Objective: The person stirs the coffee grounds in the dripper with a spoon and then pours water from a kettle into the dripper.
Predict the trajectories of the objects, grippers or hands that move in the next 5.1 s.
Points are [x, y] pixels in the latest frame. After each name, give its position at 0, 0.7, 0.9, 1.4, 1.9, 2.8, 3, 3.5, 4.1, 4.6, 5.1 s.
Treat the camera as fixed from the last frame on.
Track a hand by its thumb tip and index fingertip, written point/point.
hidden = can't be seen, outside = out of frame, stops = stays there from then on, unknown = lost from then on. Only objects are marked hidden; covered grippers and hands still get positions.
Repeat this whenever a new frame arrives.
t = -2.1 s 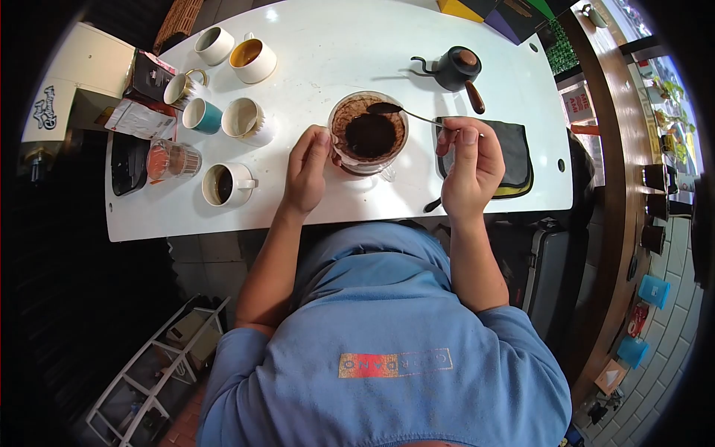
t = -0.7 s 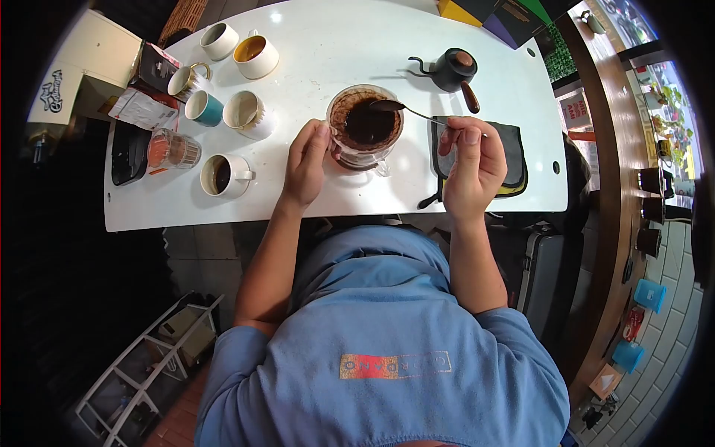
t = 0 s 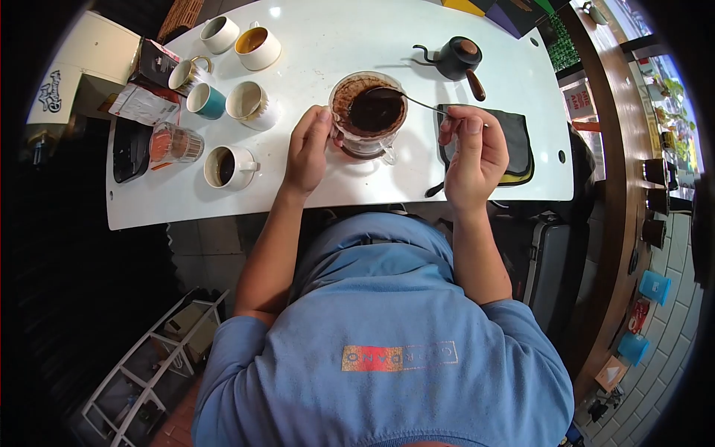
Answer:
metal spoon: [420, 104] [429, 92] [432, 90] [419, 96] [408, 107] [407, 113] [411, 111] [406, 113] [398, 123] [398, 103] [404, 109]
right hand: [471, 119]/[452, 111] [479, 112]/[461, 103] [482, 112]/[464, 103] [467, 113]/[451, 105] [432, 116]/[424, 113] [435, 123]/[425, 120] [434, 123]/[430, 119] [426, 116]/[419, 116] [422, 129]/[415, 127] [412, 115]/[413, 109] [434, 113]/[422, 114]

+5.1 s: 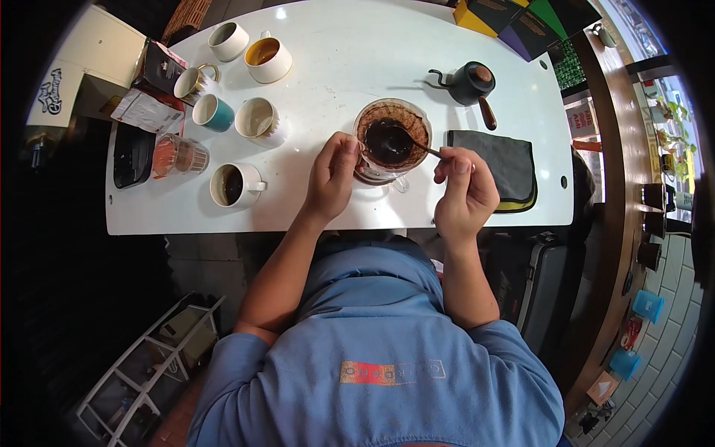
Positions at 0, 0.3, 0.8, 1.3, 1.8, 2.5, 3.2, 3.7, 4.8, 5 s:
metal spoon: [426, 149] [410, 161] [416, 145] [424, 157] [427, 141] [425, 146] [423, 143] [425, 145] [420, 148] [426, 136]
right hand: [456, 155]/[443, 154] [426, 167]/[426, 162] [432, 152]/[431, 148] [451, 165]/[440, 161] [452, 154]/[444, 149] [448, 150]/[440, 147] [440, 146]/[436, 144] [447, 148]/[441, 146] [437, 150]/[436, 151] [443, 144]/[443, 144]

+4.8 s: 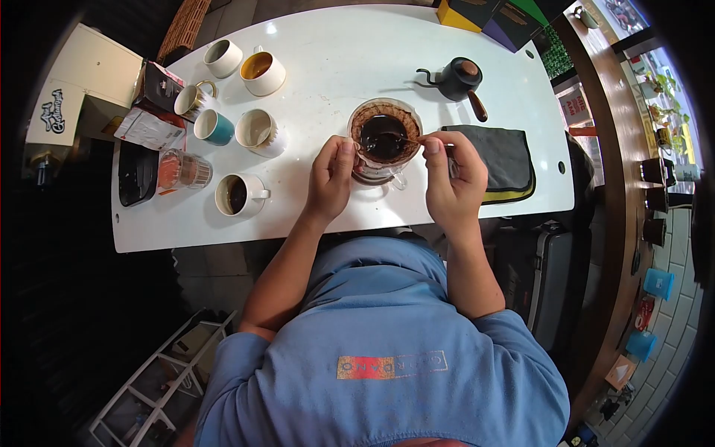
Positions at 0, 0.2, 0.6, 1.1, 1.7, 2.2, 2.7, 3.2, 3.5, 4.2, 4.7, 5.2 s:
metal spoon: [411, 141] [415, 129] [407, 138] [410, 139] [431, 135] [439, 135] [434, 137] [436, 137] [440, 133] [425, 145] [430, 143] [439, 139]
left hand: [349, 142]/[357, 158] [348, 141]/[356, 157] [345, 141]/[356, 157] [345, 143]/[356, 158] [341, 143]/[353, 161] [336, 138]/[347, 156] [337, 140]/[350, 157] [338, 142]/[349, 161] [341, 141]/[350, 161] [341, 142]/[344, 162] [337, 140]/[343, 161] [341, 137]/[345, 156]
right hand: [427, 141]/[426, 142] [433, 134]/[432, 135] [421, 142]/[422, 144] [430, 142]/[428, 142] [458, 142]/[450, 137] [469, 147]/[460, 140] [467, 147]/[455, 139] [465, 145]/[453, 137] [470, 145]/[460, 136] [451, 158]/[444, 146] [460, 159]/[454, 147] [472, 157]/[465, 144]

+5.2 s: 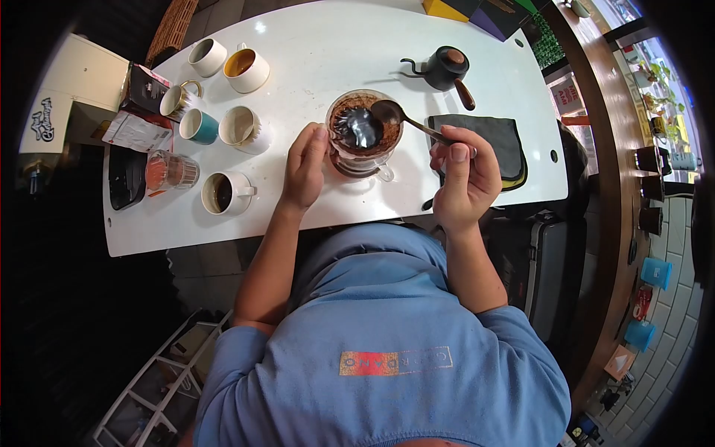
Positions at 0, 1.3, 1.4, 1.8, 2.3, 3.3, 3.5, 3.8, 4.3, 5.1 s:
metal spoon: [420, 126] [420, 125] [419, 126] [413, 129] [423, 125] [421, 118] [420, 119] [418, 120] [396, 128] [383, 145]
right hand: [455, 144]/[448, 130] [454, 140]/[444, 126] [454, 141]/[444, 128] [450, 144]/[439, 131] [456, 140]/[445, 128] [458, 133]/[447, 119] [456, 134]/[446, 120] [454, 134]/[444, 121] [417, 137]/[413, 129] [400, 156]/[398, 149]

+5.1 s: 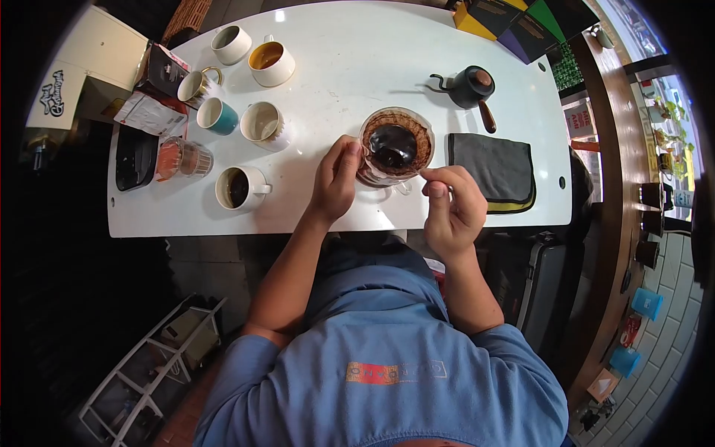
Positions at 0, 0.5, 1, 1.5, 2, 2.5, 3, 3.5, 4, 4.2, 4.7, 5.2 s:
metal spoon: [416, 168] [421, 153] [422, 158] [402, 180] [411, 163] [426, 152] [427, 161] [424, 179] [426, 156] [424, 154] [418, 173] [431, 155]
right hand: [430, 180]/[429, 173] [437, 167]/[436, 161] [454, 169]/[441, 163] [418, 189]/[414, 183] [422, 170]/[425, 167] [439, 155]/[440, 155] [452, 157]/[441, 159] [435, 183]/[435, 180] [442, 160]/[443, 156] [432, 156]/[432, 153] [435, 185]/[435, 177] [450, 168]/[447, 158]

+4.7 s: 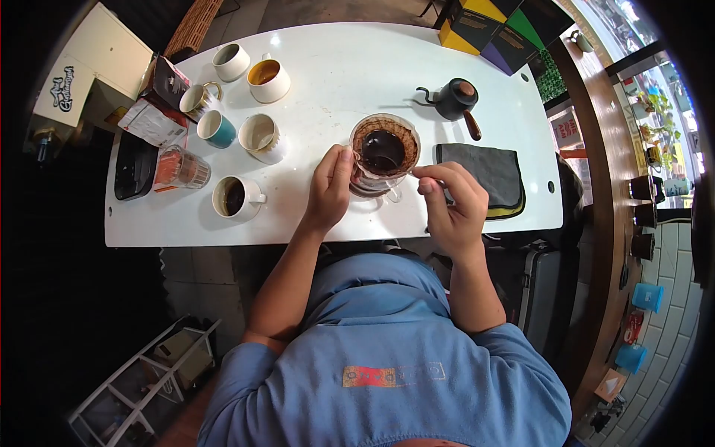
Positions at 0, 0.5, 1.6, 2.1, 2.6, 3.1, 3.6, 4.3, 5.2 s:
metal spoon: [404, 169] [416, 151] [407, 162] [410, 158] [405, 172] [408, 156] [419, 157] [409, 150] [417, 149]
right hand: [421, 179]/[421, 171] [435, 163]/[431, 153] [422, 170]/[419, 162] [428, 158]/[420, 155] [421, 181]/[419, 175] [423, 168]/[421, 159] [437, 162]/[432, 155] [422, 159]/[419, 151] [430, 159]/[430, 151]

